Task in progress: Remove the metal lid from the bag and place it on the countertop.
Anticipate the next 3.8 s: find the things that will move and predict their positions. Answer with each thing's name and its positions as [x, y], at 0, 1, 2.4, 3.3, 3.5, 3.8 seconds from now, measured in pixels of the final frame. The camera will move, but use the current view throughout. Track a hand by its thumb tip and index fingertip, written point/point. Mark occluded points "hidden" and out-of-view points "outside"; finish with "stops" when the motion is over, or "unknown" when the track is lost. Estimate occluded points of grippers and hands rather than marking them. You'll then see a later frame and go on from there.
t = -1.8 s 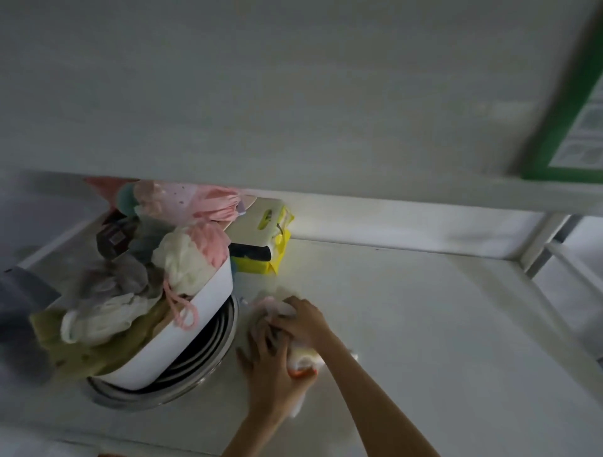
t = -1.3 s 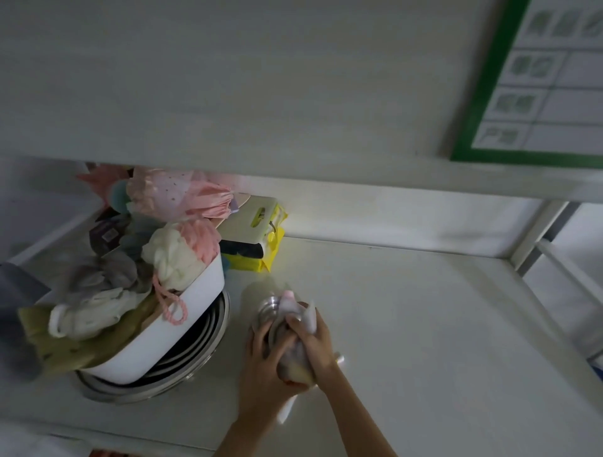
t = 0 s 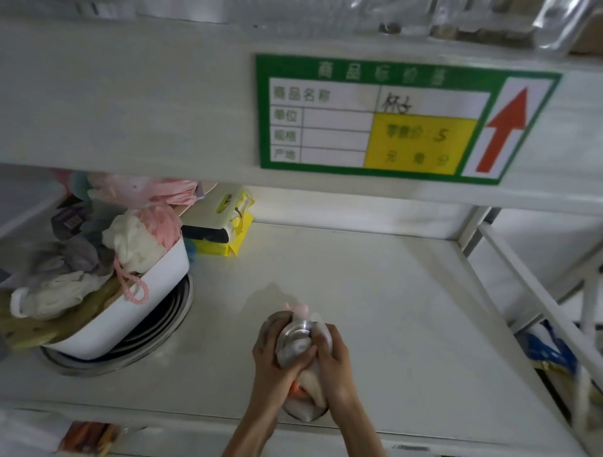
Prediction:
small metal lid: [295, 340] [304, 344] [326, 309] [318, 306] [308, 308] [299, 319]
medium metal lid: hidden [285, 333] [295, 339] [295, 334] [293, 337] hidden
large metal lid: [305, 407] [311, 409] [320, 394] stops
orange-trimmed mesh bag: [304, 379] [313, 382] [318, 369] [321, 371] [317, 371] [311, 374]
pink-trimmed mesh bag: [301, 313] [317, 317] hidden hidden hidden hidden
left hand: [316, 346]/[293, 318] [317, 358]/[310, 343] [309, 359]/[316, 348] [321, 351]/[324, 349] [316, 355]/[317, 360] [310, 353]/[311, 363]
right hand: [313, 329]/[304, 333] [320, 331]/[323, 317] [343, 301]/[340, 305] [335, 300]/[333, 307] [322, 305]/[318, 310] [315, 312]/[310, 320]

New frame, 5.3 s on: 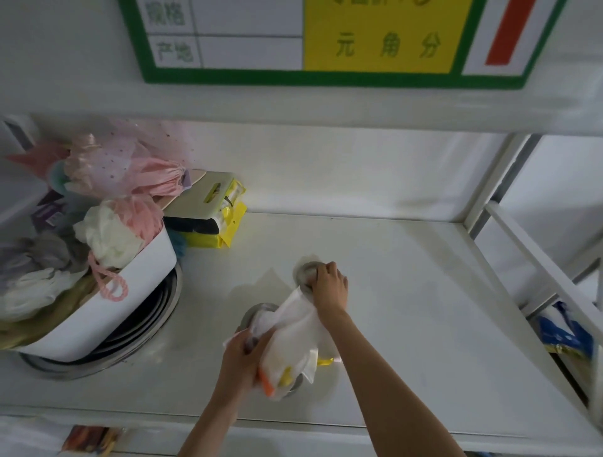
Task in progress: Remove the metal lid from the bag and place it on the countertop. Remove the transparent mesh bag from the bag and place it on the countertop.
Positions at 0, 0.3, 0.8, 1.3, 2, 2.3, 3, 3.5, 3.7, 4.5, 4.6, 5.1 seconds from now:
medium metal lid: [260, 318] [271, 315] [288, 326] [316, 306] [313, 309] stops
large metal lid: [292, 382] hidden hidden hidden [265, 358] [269, 362] [283, 372] [308, 355] [308, 353] [305, 355] stops
orange-trimmed mesh bag: [285, 339] [291, 341] [302, 369] [276, 338] [253, 309] [247, 313] [262, 321] [251, 309] [252, 314] [314, 338] [331, 346] [368, 357]
yellow-trimmed mesh bag: [290, 369] [292, 369] [303, 412] [276, 377] [273, 330] [269, 332] [274, 342] [276, 348] [279, 354] [385, 414] [404, 419] [452, 454]
yellow-trimmed mesh bag: [317, 359] [326, 360] [316, 361] [305, 361] [287, 316] [281, 315] [286, 330] [278, 356] [283, 360] [340, 390] [355, 395] [373, 422]
left hand: [279, 333]/[266, 347] [280, 342]/[286, 341] [293, 359]/[287, 371] [278, 359]/[269, 351] [252, 331]/[251, 321] [252, 346]/[253, 338] [248, 335]/[240, 347] [229, 309]/[230, 336] [231, 310]/[234, 332] [311, 362]/[313, 348] [319, 358]/[323, 346] [343, 337]/[322, 370]
right hand: [321, 282]/[320, 271] [306, 283]/[301, 279] [309, 317]/[302, 310] [328, 305]/[321, 294] [286, 362]/[272, 344] [274, 368]/[280, 357] [291, 377]/[289, 367] [309, 432]/[299, 402] [307, 430]/[298, 399] [361, 373]/[343, 366] [373, 359]/[353, 356] [365, 319]/[364, 321]

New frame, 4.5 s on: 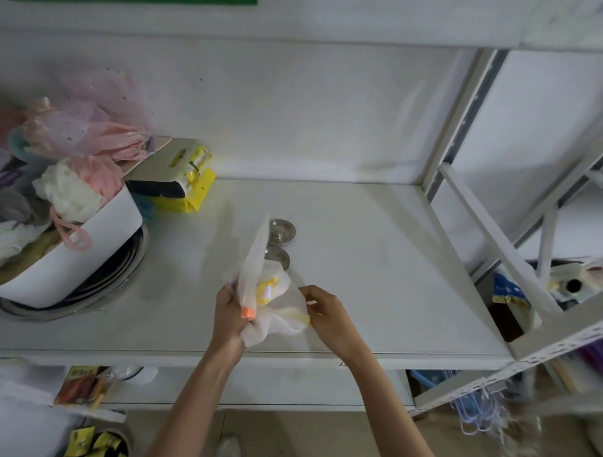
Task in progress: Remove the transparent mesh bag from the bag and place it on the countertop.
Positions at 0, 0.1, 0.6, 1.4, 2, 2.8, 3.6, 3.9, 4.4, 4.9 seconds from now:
orange-trimmed mesh bag: [253, 269] [269, 276] [302, 285] [298, 242] [313, 231] [318, 232] stops
yellow-trimmed mesh bag: [269, 289] [286, 296] [316, 317] [317, 273] [317, 268] [330, 300] [351, 271] stops
pink-trimmed mesh bag: hidden hidden hidden hidden [299, 294] [292, 315] [361, 254] [364, 233] [370, 233] [370, 233]
yellow-trimmed mesh bag: [285, 318] [297, 322] [310, 341] [314, 317] [308, 327] [309, 359] [319, 329] [320, 322] [341, 319] [360, 333]
left hand: [259, 296]/[260, 284] [267, 294]/[271, 283] [288, 275]/[271, 303] [296, 259]/[299, 266] [289, 275]/[278, 288] [292, 296]/[284, 314] [314, 269]/[313, 284] [311, 267]/[312, 280] [342, 259]/[339, 269] [333, 305]/[353, 296]
right hand: [306, 305]/[290, 300] [315, 293]/[298, 291] [310, 261]/[310, 263] [325, 235]/[314, 233] [320, 230]/[329, 219] [342, 275]/[315, 253] [372, 223]/[372, 224] [367, 217]/[374, 201] [347, 291]/[348, 298] [392, 299]/[377, 286]

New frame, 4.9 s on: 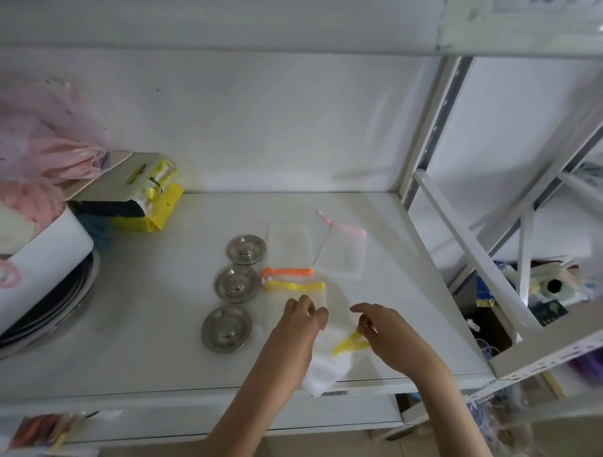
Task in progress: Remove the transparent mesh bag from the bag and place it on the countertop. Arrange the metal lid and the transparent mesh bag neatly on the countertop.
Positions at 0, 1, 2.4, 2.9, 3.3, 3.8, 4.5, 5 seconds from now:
orange-trimmed mesh bag: [288, 249] [288, 249] [292, 243] [302, 238] [300, 243] [294, 252] stops
yellow-trimmed mesh bag: [332, 360] [360, 329] stops
left hand: [300, 331]/[322, 320] [302, 365]/[298, 328] [285, 266]/[291, 257] [319, 196]/[304, 208] [307, 270]/[313, 258] [304, 276]/[307, 263] [308, 334]/[307, 318] [306, 336]/[307, 319]
right hand: [364, 321]/[348, 306] [354, 338]/[355, 308] [350, 272]/[343, 263] [348, 272]/[343, 268] [340, 275]/[341, 268] [331, 280]/[333, 274] [344, 340]/[345, 319] [338, 321]/[339, 298]

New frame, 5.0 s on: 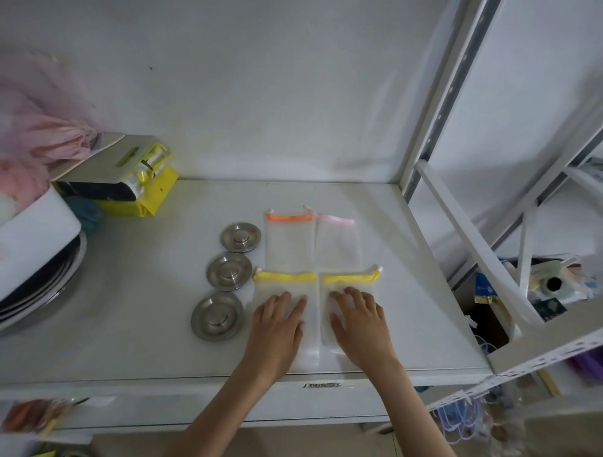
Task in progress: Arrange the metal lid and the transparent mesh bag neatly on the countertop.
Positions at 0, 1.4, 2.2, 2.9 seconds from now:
left hand: [299, 327]/[302, 309] [219, 326]/[225, 307] [278, 353]/[287, 334] [278, 355]/[290, 337]
right hand: [333, 312]/[334, 289] [265, 293]/[266, 278] [344, 344]/[344, 320] [344, 341]/[344, 316]

